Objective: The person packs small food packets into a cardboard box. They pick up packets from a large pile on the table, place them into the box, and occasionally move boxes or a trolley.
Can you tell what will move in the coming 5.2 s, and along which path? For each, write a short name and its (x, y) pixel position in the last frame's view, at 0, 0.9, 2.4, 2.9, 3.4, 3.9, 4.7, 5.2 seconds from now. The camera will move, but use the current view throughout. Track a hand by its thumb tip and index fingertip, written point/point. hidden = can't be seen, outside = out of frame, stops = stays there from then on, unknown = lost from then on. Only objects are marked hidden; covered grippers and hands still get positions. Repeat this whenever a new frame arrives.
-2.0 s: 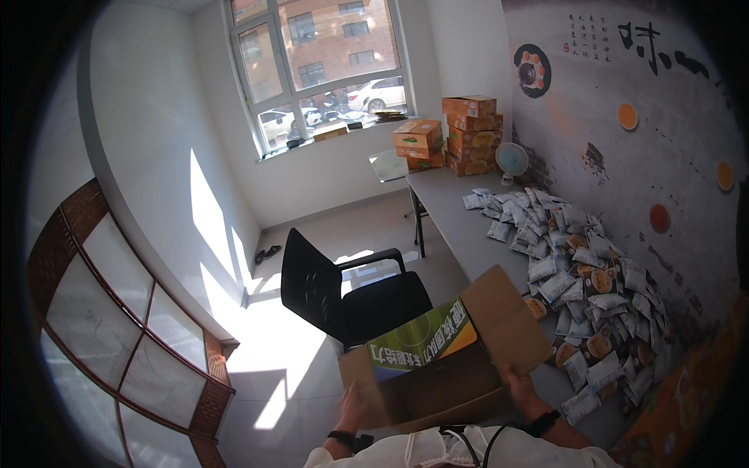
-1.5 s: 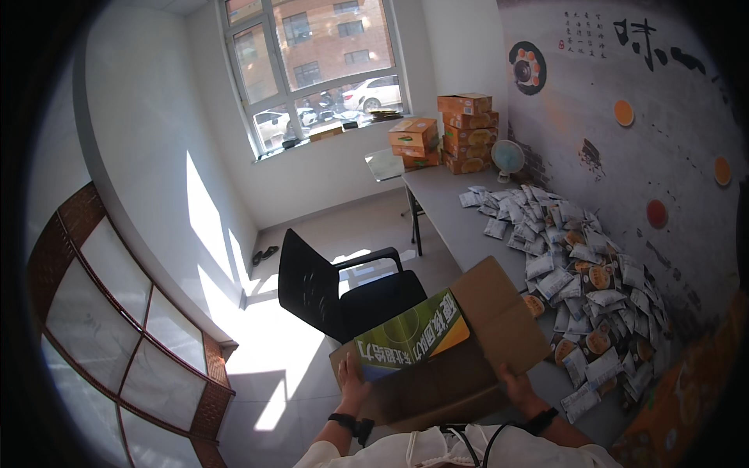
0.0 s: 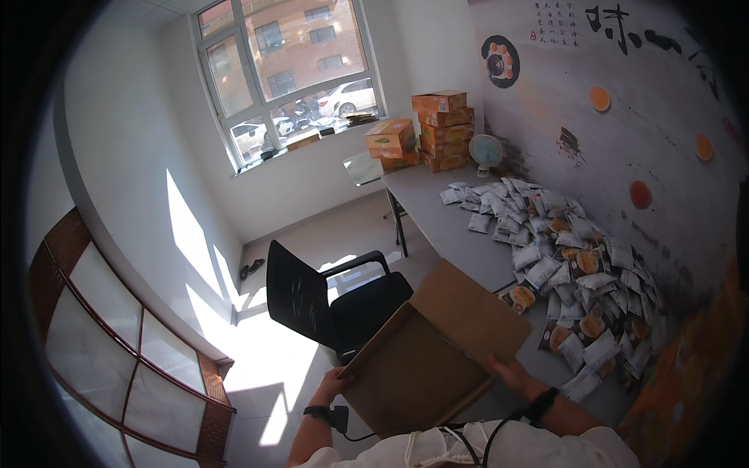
open cardboard box: (424, 360) (381, 377) (374, 355) (389, 303) (363, 241) (379, 214) (403, 200) (407, 200)
left hand: (352, 377)/(353, 371) (320, 396)/(321, 392) (303, 376)/(302, 367) (337, 355)/(342, 349) (345, 294)/(346, 291) (381, 261)/(377, 260) (384, 218)/(380, 217) (383, 201)/(374, 199)
right hand: (490, 358)/(486, 349) (454, 361)/(460, 351) (447, 341)/(443, 338) (486, 303)/(473, 303) (539, 273)/(526, 275) (560, 283)/(547, 282) (505, 254)/(496, 254) (484, 248)/(479, 251)

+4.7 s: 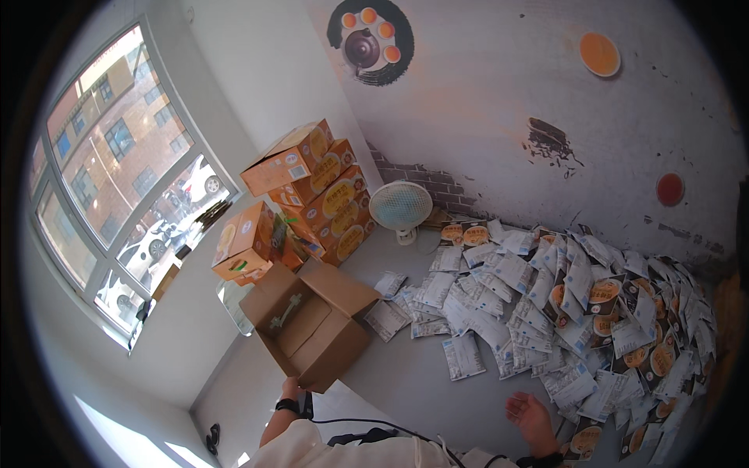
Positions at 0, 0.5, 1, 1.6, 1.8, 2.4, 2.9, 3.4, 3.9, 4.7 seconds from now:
walnut milk packet: (463, 357) (463, 357) (463, 357) (463, 357) (463, 357) (457, 347) (466, 348) (447, 356) (441, 372) (451, 365)
left hand: (304, 386)/(297, 382) (288, 368)/(273, 367) (362, 318)/(372, 321) (420, 358)/(410, 371) (415, 351)/(408, 364) (427, 346)/(422, 358) (426, 343)/(421, 355) (419, 317)/(426, 314) (433, 336)/(447, 342) (437, 334)/(452, 340)
right hand: (532, 395)/(516, 397) (480, 377)/(471, 379) (501, 360)/(484, 359) (505, 374)/(490, 368) (495, 374)/(486, 370) (449, 360)/(470, 345) (462, 359)/(469, 346) (465, 354)/(468, 353) (453, 364)/(456, 363) (477, 354)/(468, 349)

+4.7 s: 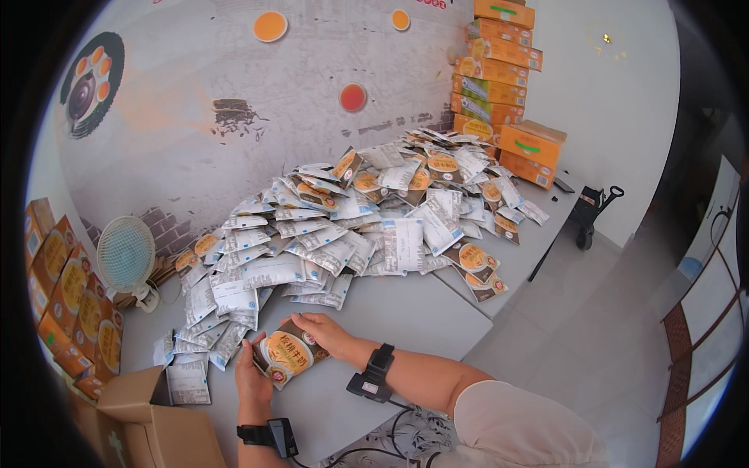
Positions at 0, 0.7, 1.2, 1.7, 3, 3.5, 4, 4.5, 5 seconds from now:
walnut milk packet: (288, 352) (262, 337) (305, 348) (271, 350) (262, 345) (268, 342) (267, 336) (256, 335) (258, 335)
left hand: (242, 341)/(262, 336) (224, 347)/(239, 330) (278, 348)/(290, 341) (259, 350)/(259, 338) (253, 344)/(254, 332) (260, 341)/(262, 331) (261, 345)/(260, 331) (252, 346)/(252, 332) (252, 346)/(256, 332)
right hand: (294, 317)/(284, 327) (292, 322)/(283, 333) (304, 308)/(295, 319) (281, 332)/(281, 349) (282, 351)/(297, 365) (287, 345)/(298, 355) (284, 365)/(283, 366) (280, 363)/(295, 375) (277, 361)/(291, 376)

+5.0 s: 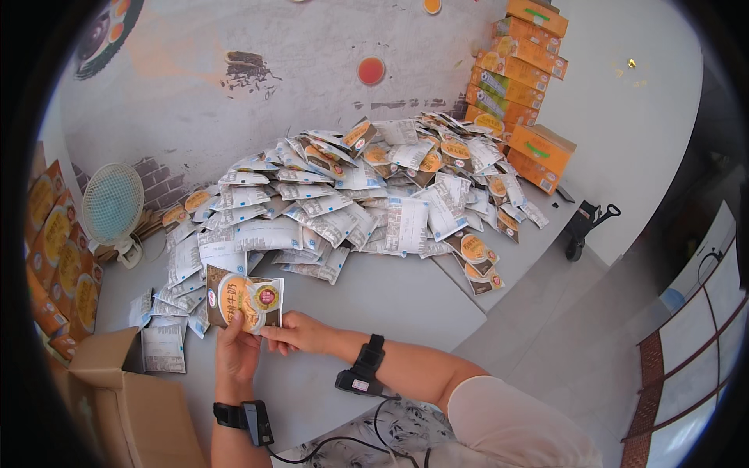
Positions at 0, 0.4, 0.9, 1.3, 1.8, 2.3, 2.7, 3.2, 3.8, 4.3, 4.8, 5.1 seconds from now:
walnut milk packet: (245, 301) (236, 304) (216, 304) (71, 333) (115, 431) (121, 408) (122, 398) (127, 408) stops
walnut milk packet: (164, 347) (164, 347) (164, 347) (164, 347) (164, 347) (164, 347) (164, 347) (164, 347) (173, 336) (173, 344) (174, 334) (187, 306)
left hand: (237, 312)/(242, 297) (219, 311)/(228, 295) (203, 292)/(210, 286) (77, 313)/(74, 299) (116, 424)/(109, 416) (117, 399)/(120, 400) (112, 392)/(115, 392) (125, 411)/(131, 423) (186, 334)/(149, 319) (174, 333)/(136, 325) (143, 316)/(140, 315) (156, 287)/(156, 286)
right hand: (263, 331)/(275, 349) (261, 346)/(277, 356) (271, 322)/(278, 333) (275, 320)/(279, 331) (275, 322)/(277, 330) (278, 319)/(281, 327) (278, 318)/(281, 326) (277, 321)/(279, 329) (272, 328)/(275, 333) (267, 331)/(271, 335) (266, 330)/(271, 335) (265, 318)/(265, 331)

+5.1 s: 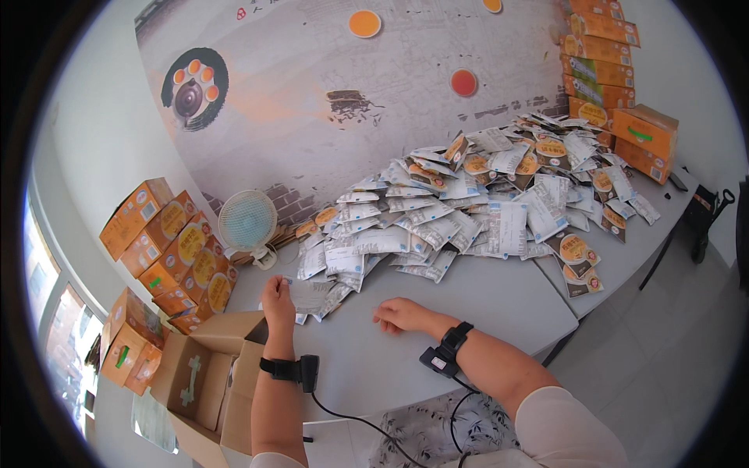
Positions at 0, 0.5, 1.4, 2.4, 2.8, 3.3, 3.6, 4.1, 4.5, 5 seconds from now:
walnut milk packet: (309, 295) (382, 291) (372, 300) (374, 287) (355, 316) (372, 329) (373, 325) (383, 315) (338, 300) (177, 318)
left hand: (284, 281)/(285, 280) (385, 319)/(385, 310) (340, 300)/(349, 309) (332, 296)/(355, 304) (326, 301)/(343, 296) (350, 302)/(364, 311) (349, 298)/(365, 307) (389, 315)/(387, 300) (344, 289)/(347, 281) (186, 304)/(189, 303)
right hand: (375, 309)/(375, 321) (408, 264)/(386, 275) (398, 275)/(384, 285) (410, 265)/(391, 277) (379, 299)/(369, 315) (381, 297)/(374, 312) (392, 285)/(383, 302) (403, 273)/(389, 288) (396, 273)/(385, 291) (394, 281)/(386, 297)

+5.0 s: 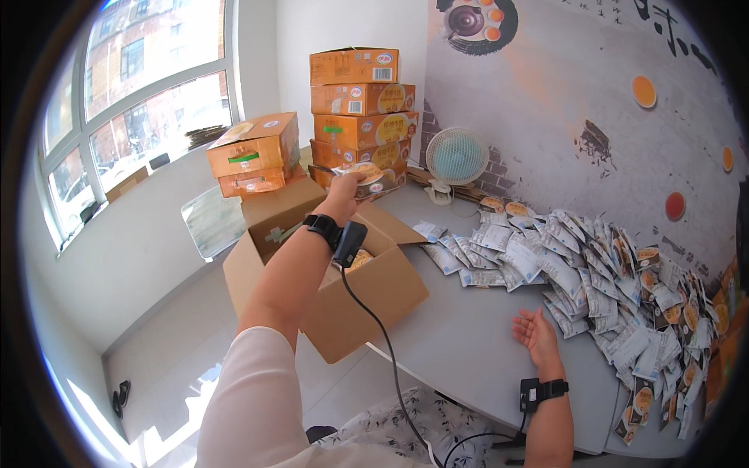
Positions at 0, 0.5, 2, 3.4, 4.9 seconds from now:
walnut milk packet: (365, 178) (328, 234) (341, 235) stops
walnut milk packet: (522, 256) (522, 256) (522, 256) (530, 305) (547, 309)
left hand: (364, 172)/(364, 172) (323, 229)/(326, 231) (515, 272)/(516, 278) (513, 276)/(518, 287) (522, 300)/(526, 309)
right hand: (542, 309)/(522, 313) (540, 310)/(521, 315) (526, 307)/(509, 309) (527, 313)/(525, 304) (584, 312)/(569, 308)

